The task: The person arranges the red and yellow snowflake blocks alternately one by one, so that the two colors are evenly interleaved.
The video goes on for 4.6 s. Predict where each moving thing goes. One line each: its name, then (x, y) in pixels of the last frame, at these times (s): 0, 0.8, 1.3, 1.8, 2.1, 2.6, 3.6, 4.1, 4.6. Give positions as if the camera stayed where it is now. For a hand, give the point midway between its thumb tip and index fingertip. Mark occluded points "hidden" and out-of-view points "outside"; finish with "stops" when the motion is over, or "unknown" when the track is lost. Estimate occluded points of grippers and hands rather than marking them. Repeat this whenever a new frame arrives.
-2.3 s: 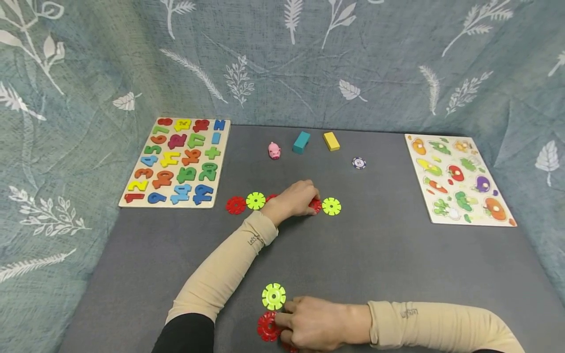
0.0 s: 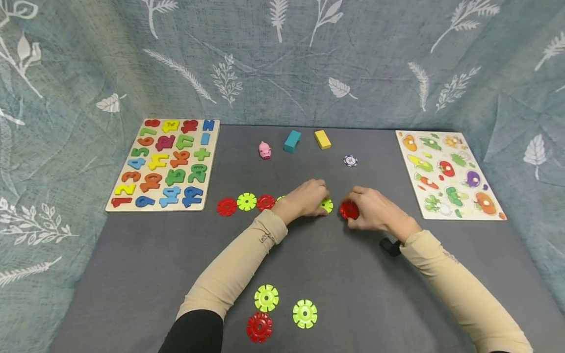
yellow-green snowflake block: (305, 314) (305, 314) (305, 314) (305, 314) (302, 331) (306, 330) (364, 231) (363, 208) (360, 204)
left hand: (315, 207) (315, 207) (315, 207) (315, 206) (316, 206) (316, 206) (331, 204) stops
right hand: (334, 212) (327, 204) (325, 208) (291, 311) (291, 331) (296, 328) (348, 230) (347, 209) (344, 205)

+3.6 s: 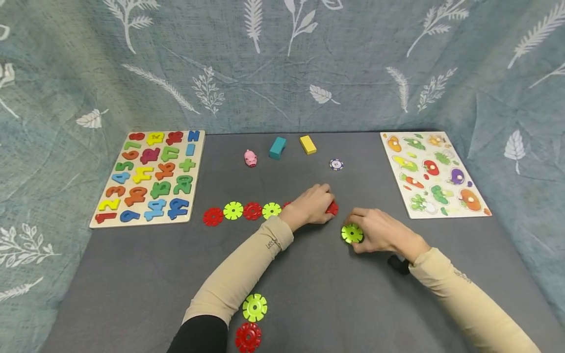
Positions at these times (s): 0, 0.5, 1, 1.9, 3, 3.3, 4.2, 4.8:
yellow-green snowflake block: (352, 233) (351, 210) stops
red snowflake block: (248, 337) (248, 337) (248, 337) (248, 337) (241, 341) (260, 329) (325, 290) (367, 224)
left hand: (319, 208) (320, 209) (320, 208) (321, 209) (320, 209) (320, 208) (327, 207) (337, 208)
right hand: (336, 234) (335, 212) (332, 208) (300, 269) (237, 343) (240, 347) (308, 288) (349, 224)

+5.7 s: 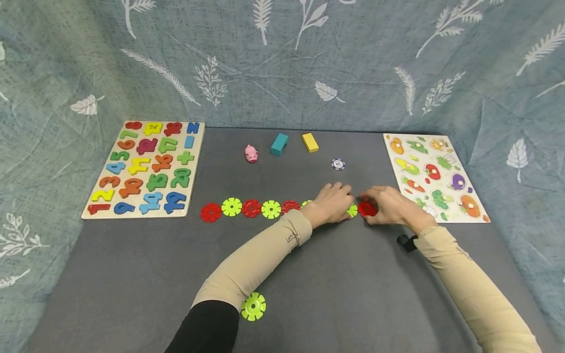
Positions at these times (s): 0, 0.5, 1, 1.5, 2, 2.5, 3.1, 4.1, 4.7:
yellow-green snowflake block: (253, 306) (253, 306) (253, 306) (253, 306) (256, 318) (257, 324) (293, 315) (378, 238) (390, 209)
left hand: (337, 210) (337, 210) (338, 209) (337, 209) (337, 210) (337, 209) (338, 209) (352, 213) (353, 214)
right hand: (349, 207) (348, 210) (331, 250) (267, 314) (248, 318) (249, 321) (279, 313) (362, 238) (373, 210)

